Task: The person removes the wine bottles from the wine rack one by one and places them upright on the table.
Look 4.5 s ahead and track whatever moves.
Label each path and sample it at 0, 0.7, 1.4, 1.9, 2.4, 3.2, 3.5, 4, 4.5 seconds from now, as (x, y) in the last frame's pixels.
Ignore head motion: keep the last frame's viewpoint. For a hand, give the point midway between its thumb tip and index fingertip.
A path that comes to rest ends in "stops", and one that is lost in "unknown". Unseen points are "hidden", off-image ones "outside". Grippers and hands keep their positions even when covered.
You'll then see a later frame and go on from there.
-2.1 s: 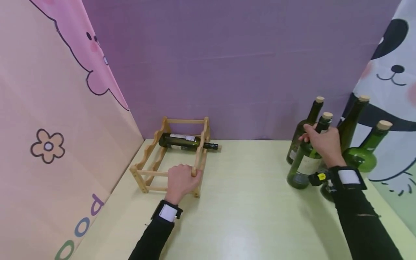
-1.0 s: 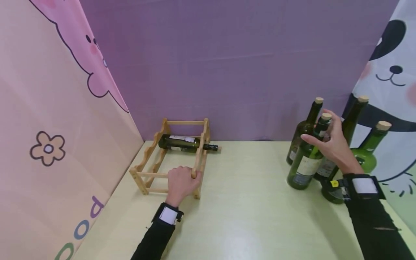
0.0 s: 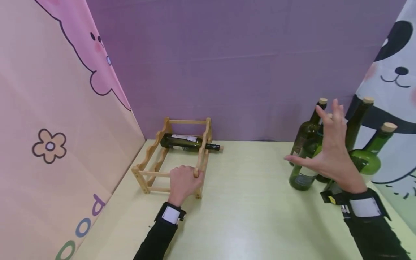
right hand: (304, 136) (258, 141) (229, 144) unknown

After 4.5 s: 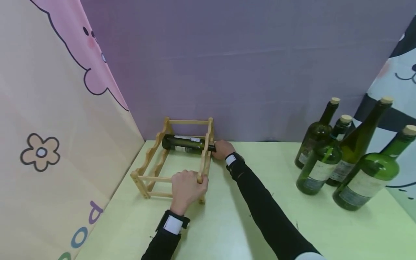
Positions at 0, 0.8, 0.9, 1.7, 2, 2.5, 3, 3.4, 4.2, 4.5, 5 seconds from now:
dark green wine bottle with cork: (189, 144) (191, 143) (191, 143) (203, 142) (210, 142) (219, 144) (227, 145) (231, 146) (240, 146) (243, 145) (243, 146)
right hand: (216, 152) (220, 150) (220, 150) (232, 149) (238, 150) (247, 152) (255, 152) (261, 153) (268, 155) (271, 155) (274, 156)

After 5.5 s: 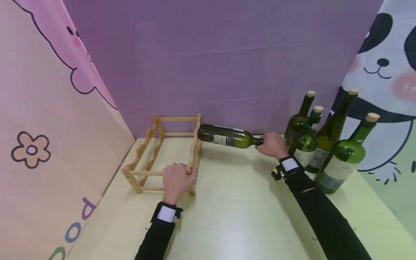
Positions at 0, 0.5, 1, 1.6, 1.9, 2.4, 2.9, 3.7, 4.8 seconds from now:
dark green wine bottle with cork: (230, 137) (227, 139) (228, 144) (230, 147) (231, 149) (233, 158) (233, 163) (236, 164) (242, 164)
left hand: (190, 173) (190, 174) (193, 171) (200, 156) (209, 157) (226, 162) (224, 162) (224, 167) (243, 180)
right hand: (263, 146) (263, 147) (266, 149) (271, 152) (272, 155) (272, 163) (273, 166) (268, 156) (269, 126)

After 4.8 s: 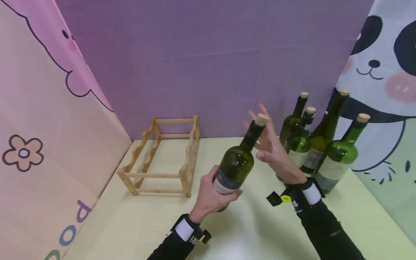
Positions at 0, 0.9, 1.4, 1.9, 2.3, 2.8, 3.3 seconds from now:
dark green wine bottle with cork: (236, 165) (239, 172) (240, 173) (245, 166) (250, 157) (259, 145) (263, 141)
left hand: (237, 181) (242, 183) (240, 180) (225, 170) (203, 159) (191, 167) (186, 175)
right hand: (260, 127) (240, 143) (241, 143) (246, 137) (252, 130) (258, 119) (263, 114)

